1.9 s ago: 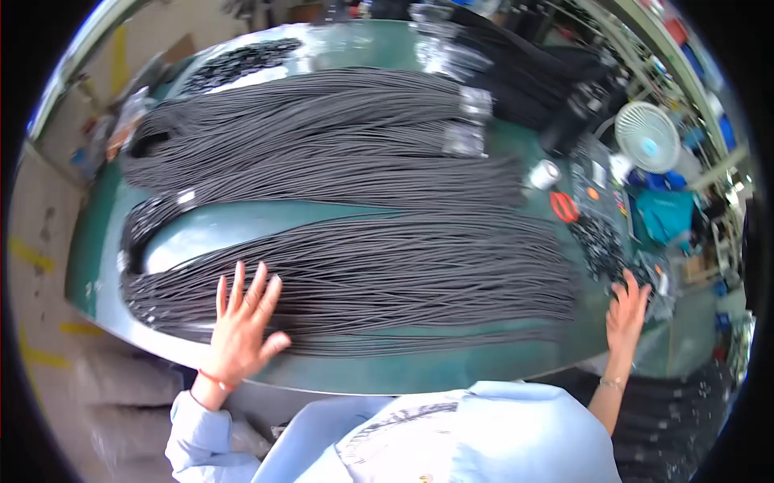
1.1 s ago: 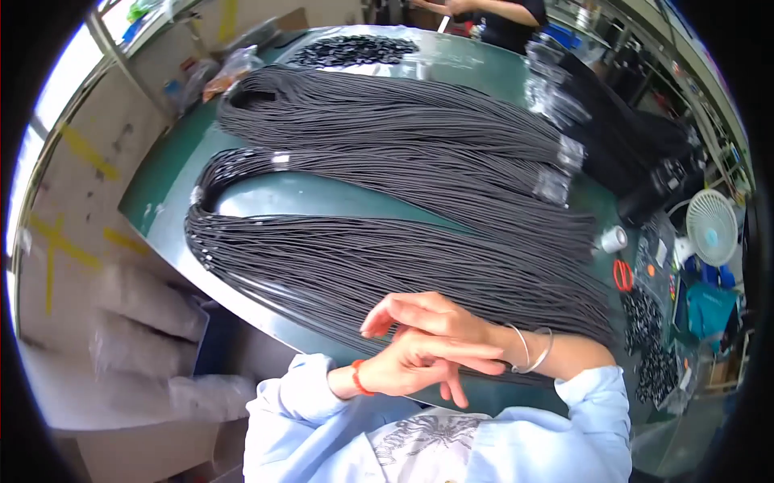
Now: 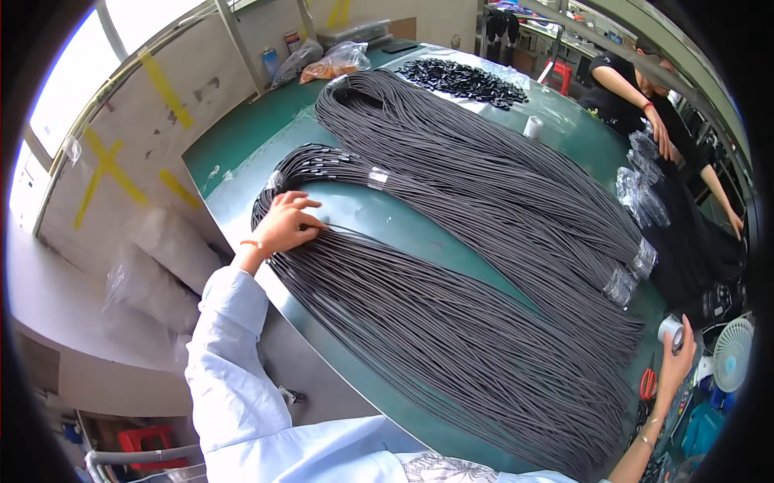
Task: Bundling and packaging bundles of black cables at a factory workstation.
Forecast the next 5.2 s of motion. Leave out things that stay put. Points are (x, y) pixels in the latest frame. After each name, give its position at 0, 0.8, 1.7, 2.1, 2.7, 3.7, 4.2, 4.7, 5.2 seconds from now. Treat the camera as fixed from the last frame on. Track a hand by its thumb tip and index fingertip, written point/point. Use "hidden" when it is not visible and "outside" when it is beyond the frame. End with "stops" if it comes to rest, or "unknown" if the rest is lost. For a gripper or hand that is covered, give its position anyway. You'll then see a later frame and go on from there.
black cable bundle with tipped loose ends: (387, 296) (360, 284) (343, 272) (330, 268) (345, 262) (338, 260) (349, 243) (355, 229) (338, 256)
roll of clear wrapping film: (671, 331) (353, 215) (355, 214) (355, 214) (355, 214) (368, 231) (366, 245) (364, 258) (330, 192)
left hand: (313, 232)/(323, 226) (304, 321)/(330, 282) (312, 265)/(328, 265) (327, 243)/(336, 247) (359, 191)/(358, 186) (351, 224)/(364, 220) (356, 224)/(362, 222) (352, 292)/(348, 250) (331, 210)/(316, 183)
right hand: (673, 338)/(687, 317) (358, 225)/(391, 210) (359, 302)/(372, 286) (332, 306)/(339, 291) (369, 290)/(375, 271) (371, 275)/(370, 260) (385, 258)/(381, 217) (379, 264)/(365, 244) (375, 271)/(364, 249)

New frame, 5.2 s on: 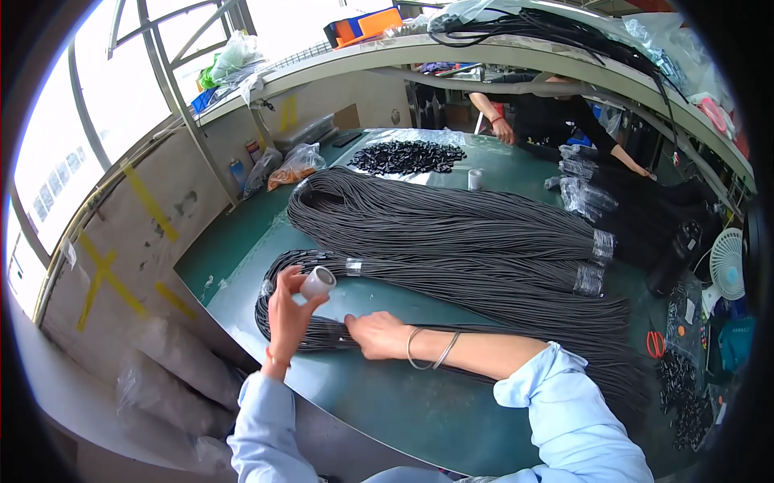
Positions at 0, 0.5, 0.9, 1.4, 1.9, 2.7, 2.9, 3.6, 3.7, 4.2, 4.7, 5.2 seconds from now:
black cable bundle with tipped loose ends: (336, 336) (334, 329) (340, 344) (346, 343) (339, 340) (338, 340) (342, 340) (334, 340) (333, 346) (334, 356) (396, 370) (399, 372)
roll of clear wrapping film: (317, 284) (344, 358) (325, 319) (334, 347) (343, 372) (350, 362) (352, 379) (346, 358) (350, 369) (321, 334) (415, 329) (648, 294)
left hand: (321, 299)/(305, 279) (348, 376)/(352, 347) (327, 334)/(333, 295) (333, 292)/(329, 263) (336, 378)/(349, 363) (344, 388)/(343, 361) (341, 386)/(346, 366) (350, 384)/(348, 370) (346, 392)/(343, 371) (333, 345)/(313, 318) (372, 351)/(364, 319) (303, 309)/(294, 322)
right hand: (370, 342)/(356, 326) (362, 353)/(348, 345) (370, 357)/(361, 339) (375, 356)/(362, 334) (368, 357)/(358, 350) (366, 361)/(349, 352) (370, 357)/(363, 344) (370, 360)/(355, 344) (359, 367)/(349, 360) (349, 378)/(352, 361) (393, 306)/(400, 299) (639, 284)/(647, 279)

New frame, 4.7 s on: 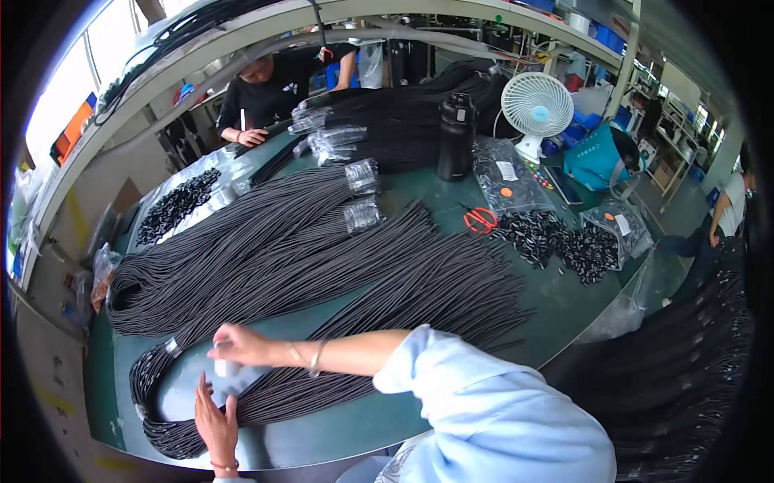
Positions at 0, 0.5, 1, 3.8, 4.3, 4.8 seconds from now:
black cable bundle with tipped loose ends: (260, 401) (283, 393) (259, 405) hidden hidden hidden
roll of clear wrapping film: (226, 365) (442, 186) stops
left hand: (230, 399)/(203, 378) (174, 399)/(180, 414) (163, 406)/(166, 401) unknown
right hand: (208, 355)/(215, 343) (430, 182)/(439, 172) (264, 284)/(260, 274) unknown

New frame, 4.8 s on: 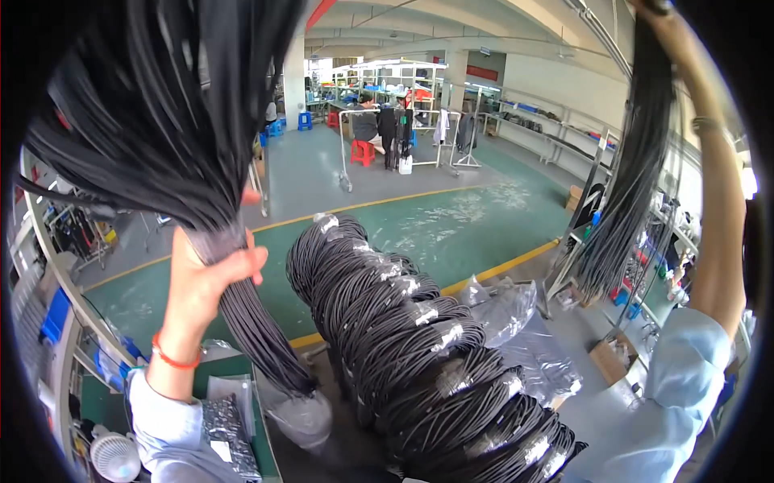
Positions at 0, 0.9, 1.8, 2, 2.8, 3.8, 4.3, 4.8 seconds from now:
black cable bundle with tipped loose ends: (193, 145) (326, 262) (312, 240) (318, 261) (308, 270) stops
clear plastic waste bag: (300, 417) (300, 417) (300, 417) (300, 417) (300, 417) (321, 397) (302, 413) (306, 405)
left hand: (259, 261)/(252, 200) (314, 316)/(305, 315) (316, 319)/(310, 309) (322, 339)/(314, 335) outside outside outside outside
right hand: outside (417, 239)/(416, 222) (382, 211)/(369, 198) (377, 222)/(358, 211) (301, 379)/(301, 371) (339, 408)/(334, 401) (288, 389)/(289, 388) (309, 403)/(303, 395)

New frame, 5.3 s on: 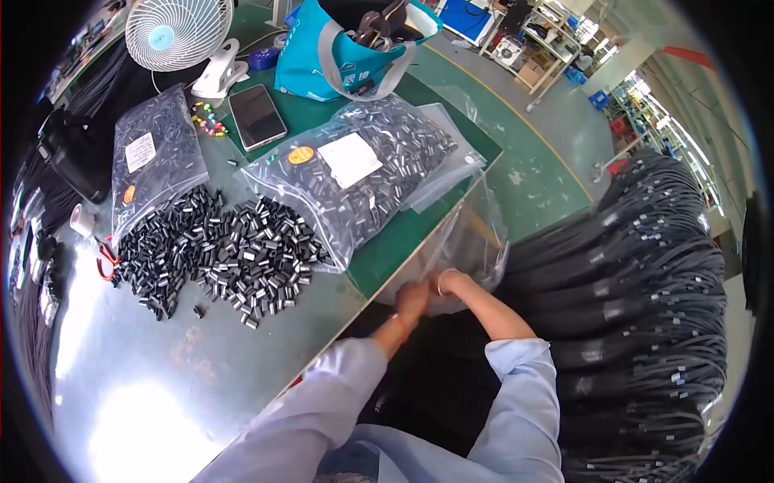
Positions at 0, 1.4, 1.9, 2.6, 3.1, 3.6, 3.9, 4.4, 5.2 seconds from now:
black cable bundle with wrapped ends: hidden hidden hidden hidden hidden (115, 482) (96, 442) hidden hidden
red-handled scissors: (106, 258) (106, 258) (106, 258) (106, 258) (106, 258) (106, 258) (106, 258) (125, 250) (145, 409)
clear plastic waste bag: (460, 254) (457, 251) (439, 302) hidden hidden hidden hidden (422, 326) (422, 326)
left hand: (433, 276)/(417, 278) (457, 330)/(434, 301) outside/(356, 438) (100, 451)/(79, 432) unknown
right hand: (429, 294)/(432, 284) (458, 283)/(470, 283) (432, 165)/(445, 157) (68, 259)/(53, 212) unknown

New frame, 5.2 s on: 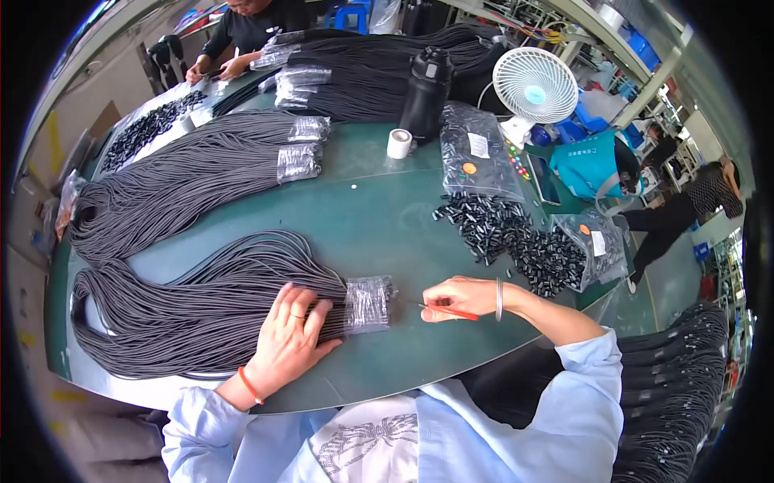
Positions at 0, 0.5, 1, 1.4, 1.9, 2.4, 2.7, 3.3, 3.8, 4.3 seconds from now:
black cable bundle with wrapped ends: (206, 320) (210, 317) (213, 317) (214, 316) (216, 304) (328, 278) (347, 279) (284, 286) (222, 292) (204, 298)
red-handled scissors: (450, 312) (429, 308) (420, 298) (412, 302) (372, 304) (335, 222) (387, 232) stops
left hand: (336, 344)/(331, 294) (336, 343)/(332, 310) (326, 347)/(329, 316) (327, 348)/(328, 320) (319, 345)/(319, 327) (308, 306)/(313, 277) (335, 288)/(340, 267) (342, 277)/(338, 261) (352, 299)/(351, 269) (357, 302)/(364, 260)
right hand: (419, 319)/(439, 319) (404, 319)/(432, 316) (398, 312)/(434, 306) (390, 318)/(424, 306) (346, 320)/(383, 305) (336, 222)/(342, 214) (368, 287)/(351, 267) (333, 282)/(344, 262) (372, 276)/(372, 274) (397, 287)/(371, 262)

